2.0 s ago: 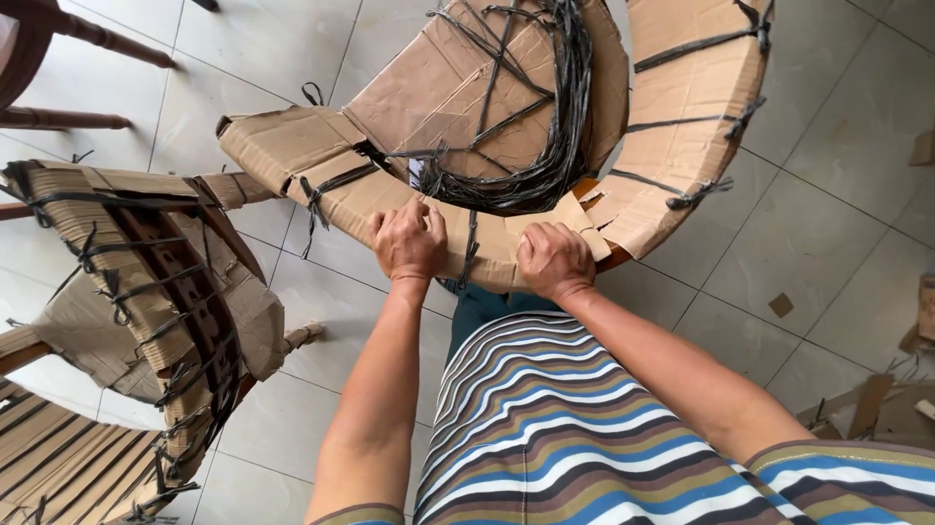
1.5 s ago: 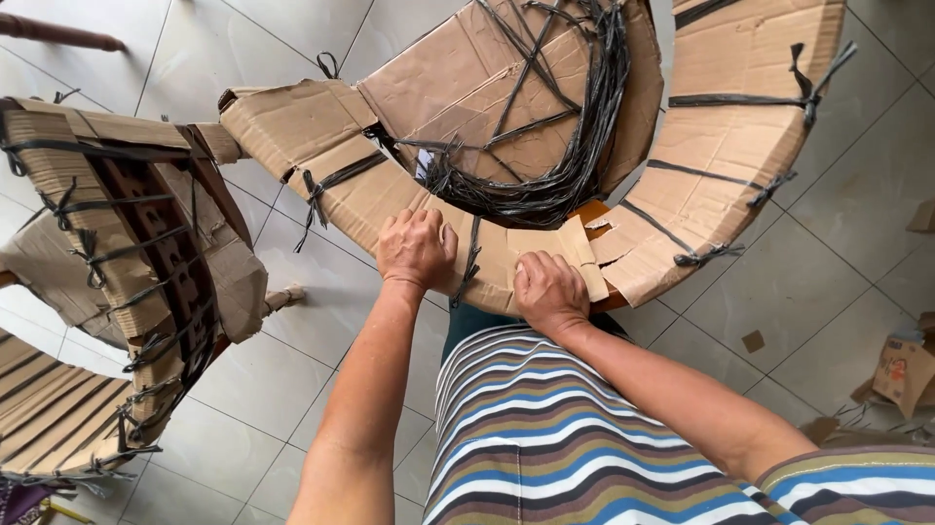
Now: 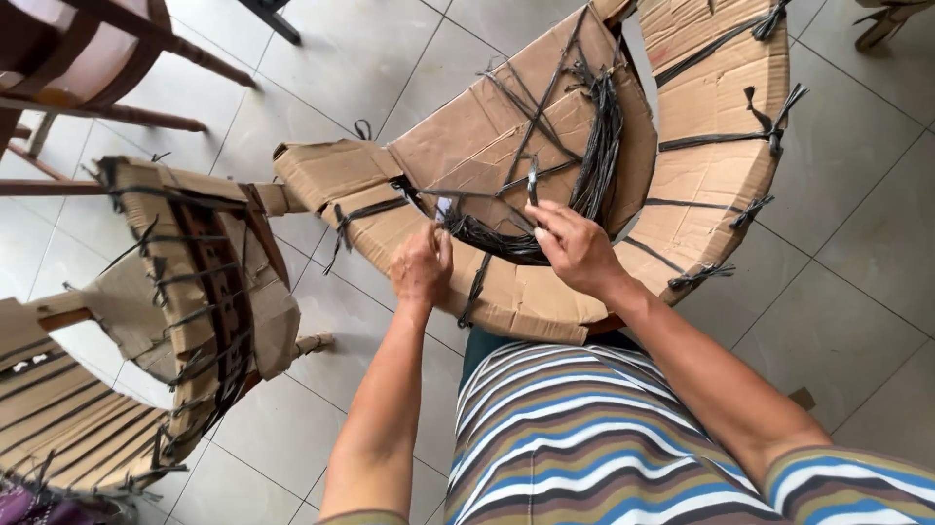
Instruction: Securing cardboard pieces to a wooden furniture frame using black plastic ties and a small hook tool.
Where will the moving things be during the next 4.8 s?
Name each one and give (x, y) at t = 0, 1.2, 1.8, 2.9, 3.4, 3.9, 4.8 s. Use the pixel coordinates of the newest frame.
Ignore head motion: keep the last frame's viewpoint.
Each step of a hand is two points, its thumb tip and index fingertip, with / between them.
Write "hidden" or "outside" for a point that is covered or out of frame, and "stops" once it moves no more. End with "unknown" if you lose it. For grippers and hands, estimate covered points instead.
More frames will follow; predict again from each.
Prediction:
black plastic tie: (532, 187) (494, 318) (494, 288) (452, 233) (459, 227) (363, 300) (378, 278)
left hand: (443, 236)/(440, 229) (505, 301)/(540, 309) (438, 306)/(445, 317) (422, 281)/(424, 283) (418, 291)/(419, 297) (351, 329)/(354, 345) (390, 284)/(397, 278)
right hand: (539, 230)/(525, 207) (524, 340)/(549, 364) (543, 262)/(541, 273) (458, 231)/(452, 234) (459, 217)/(465, 225) (464, 210)/(473, 226) (380, 264)/(371, 254)

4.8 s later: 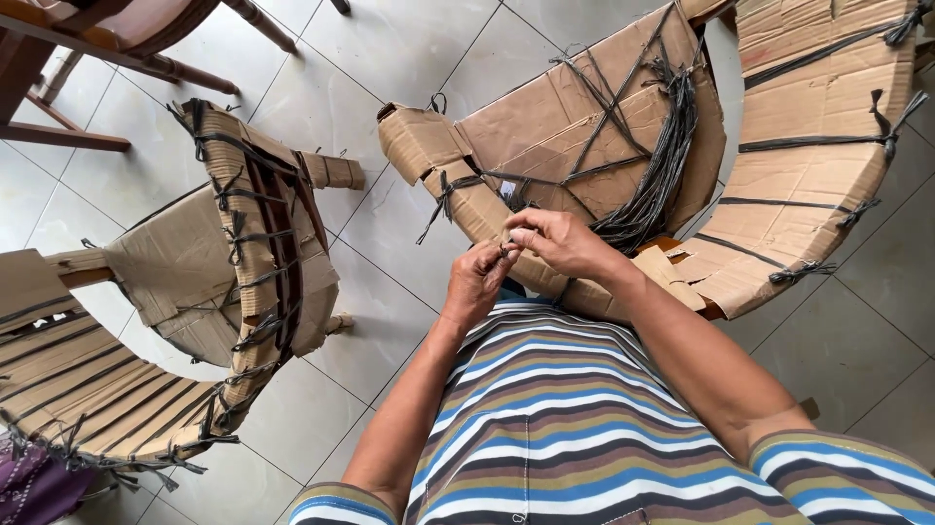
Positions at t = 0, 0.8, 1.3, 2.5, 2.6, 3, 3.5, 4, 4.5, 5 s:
left hand: (518, 252)/(523, 247) (493, 238)/(501, 252) (477, 220)/(488, 241) (499, 272)/(504, 275) (496, 275)/(502, 278) (491, 265)/(493, 265) (498, 277)/(500, 291) (508, 256)/(521, 259) (518, 247)/(518, 227) (498, 235)/(504, 240)
right hand: (516, 230)/(502, 220) (505, 254)/(497, 230) (492, 260)/(508, 260) (505, 249)/(501, 251) (512, 243)/(510, 244) (528, 228)/(530, 231) (538, 215)/(546, 221) (549, 214)/(558, 222) (542, 238)/(551, 244) (535, 240)/(548, 245)

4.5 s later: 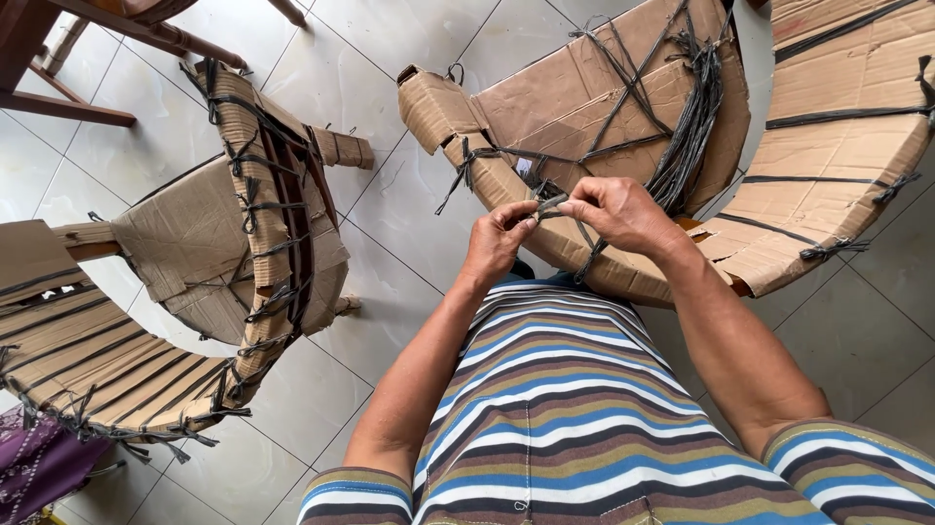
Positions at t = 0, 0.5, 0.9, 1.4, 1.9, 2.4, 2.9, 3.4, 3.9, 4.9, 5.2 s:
black plastic tie: (544, 213) (529, 221) (532, 219) (529, 223) (532, 215) (524, 197) (511, 209) (516, 212) (520, 212) stops
left hand: (535, 221)/(535, 201) (516, 208)/(521, 214) (524, 200)/(522, 201) (518, 241)/(512, 249) (528, 206)/(533, 207) (535, 212)/(537, 215) (518, 207)/(516, 201) (522, 225)/(506, 199) (524, 229)/(516, 203) (519, 222)/(518, 220) (525, 223)/(521, 218)
right hand: (563, 209)/(572, 215) (556, 210)/(569, 216) (548, 209)/(561, 213) (552, 207)/(564, 213) (546, 204)/(558, 214) (540, 192)/(524, 188) (520, 214)/(521, 205) (526, 210)/(525, 213) (529, 212)/(527, 210) (529, 213)/(525, 220) (528, 211)/(525, 218)

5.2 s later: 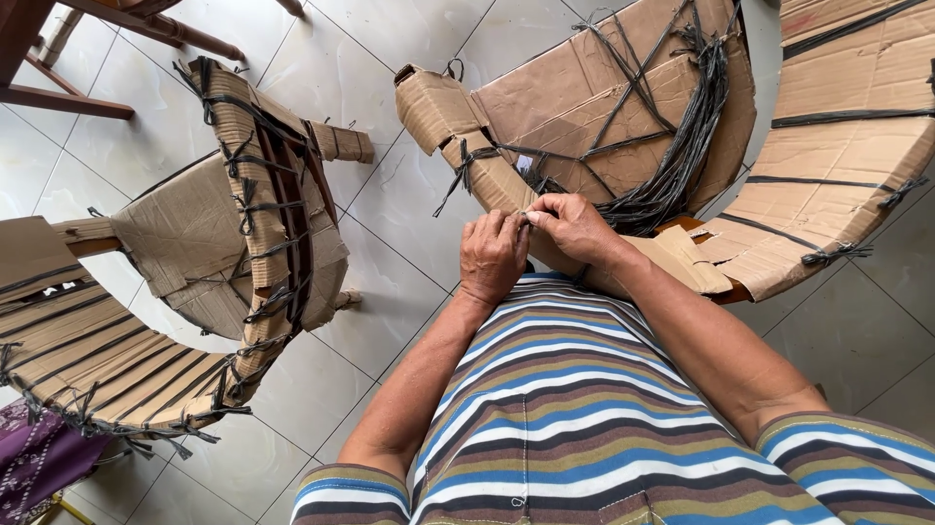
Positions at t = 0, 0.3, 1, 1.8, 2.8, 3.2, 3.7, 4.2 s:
left hand: (526, 226)/(522, 221) (518, 231)/(516, 230) (501, 274)/(498, 274) (494, 340)/(488, 342) unknown
right hand: (530, 214)/(526, 221) (531, 211)/(532, 214) (659, 171)/(655, 165) (656, 280)/(657, 276) (688, 301)/(694, 266) (684, 302)/(694, 273) (679, 288)/(693, 267) (677, 283)/(690, 266)

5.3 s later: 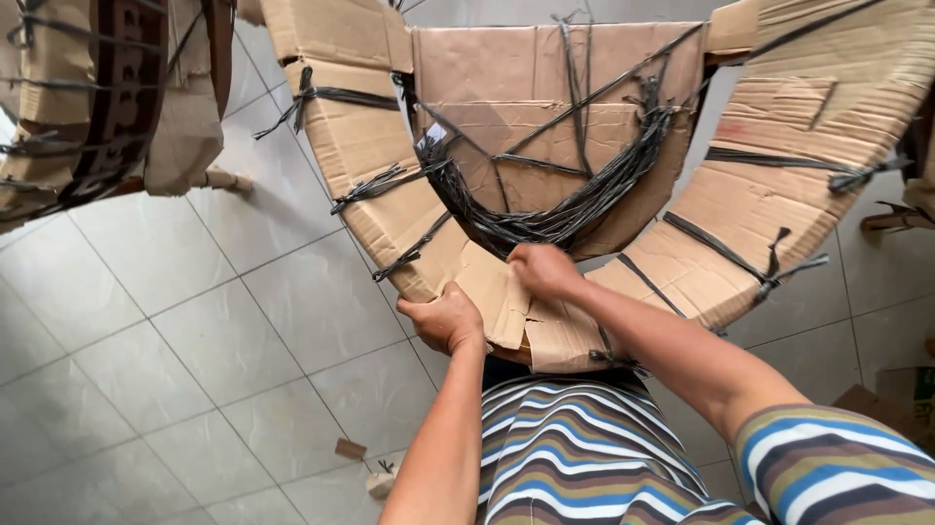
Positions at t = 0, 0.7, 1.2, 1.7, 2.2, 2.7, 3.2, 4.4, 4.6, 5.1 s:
black plastic tie: hidden hidden (591, 132) (665, 231) (653, 284) (581, 331) (578, 318) (480, 233) (464, 237) (485, 230)
left hand: (449, 293)/(407, 296) (453, 295)/(406, 304) (449, 296)/(407, 297) (474, 304)/(408, 290) (594, 338)/(591, 348) (553, 360)/(549, 371) (488, 357)/(491, 372) (420, 273)/(425, 269) (423, 270)/(427, 271) (415, 275)/(418, 284)
right hand: (514, 264)/(510, 263) (516, 221)/(520, 217) (599, 120)/(595, 128) (744, 176)/(728, 178) (741, 210)/(724, 212) (572, 359)/(567, 363) (658, 294)/(660, 272) (489, 231)/(487, 231) (475, 234)/(472, 236) (495, 225)/(503, 232)

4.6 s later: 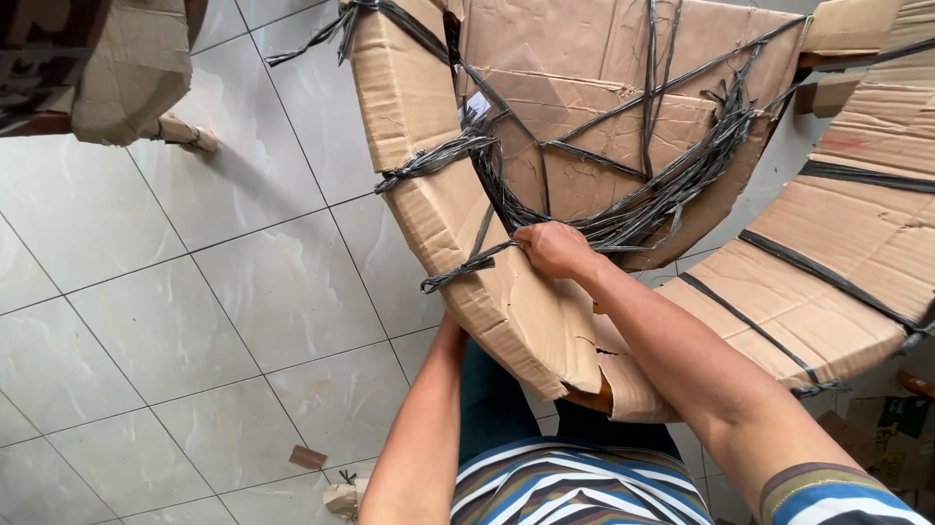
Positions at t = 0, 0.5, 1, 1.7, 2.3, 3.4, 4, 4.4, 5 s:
black plastic tie: (504, 245) (536, 240) (479, 379) (526, 358) (492, 367) (468, 342) (470, 337) (473, 325) (474, 358)
left hand: (450, 281)/(451, 281) (437, 285)/(437, 295) (472, 402)/(470, 422) (521, 380)/(533, 372) (504, 358)/(509, 365) (482, 335)/(482, 347) (473, 324)/(477, 342) (475, 357)/(462, 329) (455, 357)/(451, 328)
right hand: (522, 244)/(514, 245) (562, 238)/(566, 246) (635, 332)/(629, 337) (586, 352)/(565, 338) (541, 344)/(546, 366) (491, 358)/(503, 344) (476, 355)/(491, 350) (482, 347)/(490, 346) (489, 369)/(497, 366)

